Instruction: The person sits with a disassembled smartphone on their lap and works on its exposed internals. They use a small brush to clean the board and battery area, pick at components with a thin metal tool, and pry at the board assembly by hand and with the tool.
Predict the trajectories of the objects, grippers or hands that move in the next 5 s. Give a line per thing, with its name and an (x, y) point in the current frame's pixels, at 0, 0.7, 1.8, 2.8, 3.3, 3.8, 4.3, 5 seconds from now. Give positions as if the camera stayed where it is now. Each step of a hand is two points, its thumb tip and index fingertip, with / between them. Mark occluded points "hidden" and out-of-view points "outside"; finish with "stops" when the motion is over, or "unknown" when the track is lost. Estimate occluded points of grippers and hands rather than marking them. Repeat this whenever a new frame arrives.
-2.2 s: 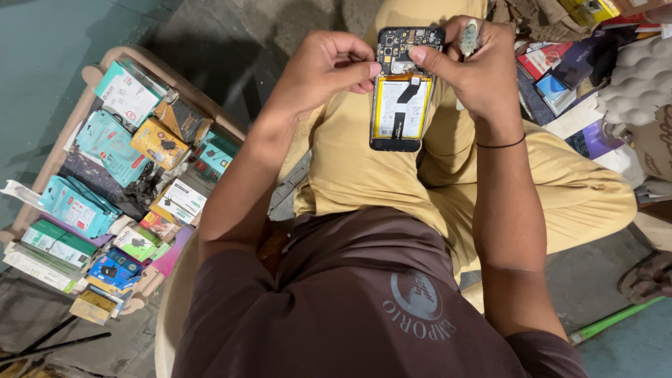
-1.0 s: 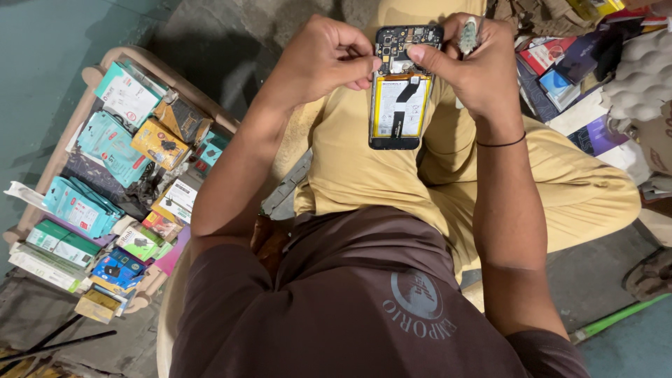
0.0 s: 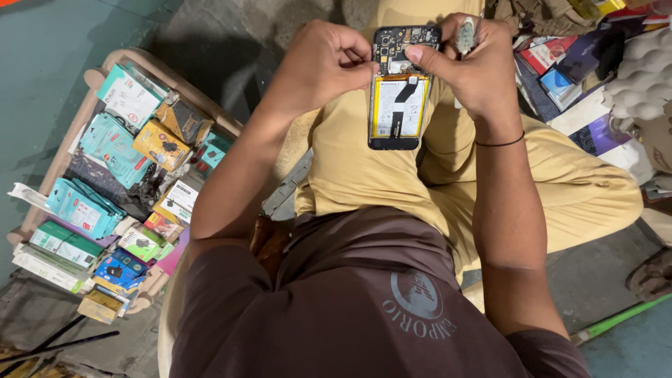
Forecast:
disassembled smartphone: (400, 88) (398, 88) (401, 86) (402, 87) (402, 88) (406, 95) (403, 107) (393, 125)
white toothbrush: (464, 48) (460, 47) (463, 47) (465, 49) (466, 50) (523, 59) (462, 8) (392, 20)
left hand: (376, 67)/(373, 65) (375, 69)/(366, 63) (371, 71)/(375, 64) (372, 72)/(375, 66) (381, 89)/(376, 68) (391, 89)/(395, 60) (391, 97)/(405, 68) (384, 114)/(393, 91)
right hand: (411, 51)/(441, 56) (406, 50)/(440, 55) (410, 50)/(441, 55) (411, 51)/(439, 56) (412, 53)/(439, 56) (533, 10)/(509, 29) outside outside

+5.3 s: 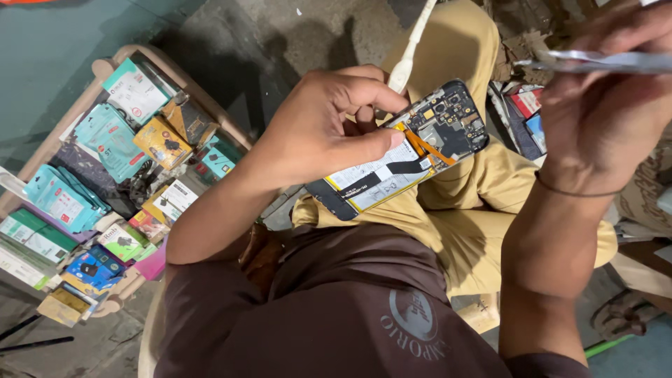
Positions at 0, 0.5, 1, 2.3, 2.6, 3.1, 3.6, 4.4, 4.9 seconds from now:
metal tweezers: (609, 63) (559, 115) (553, 108) (553, 101) (551, 109) (551, 105) (550, 99) stops
right hand: (671, 58)/(618, 64) (505, 119)/(515, 101) (500, 115)/(513, 101) (497, 108)/(513, 98) (486, 115)/(506, 105) (481, 113)/(496, 105) (482, 112)/(498, 101) (485, 112)/(495, 100) (485, 110)/(492, 101)

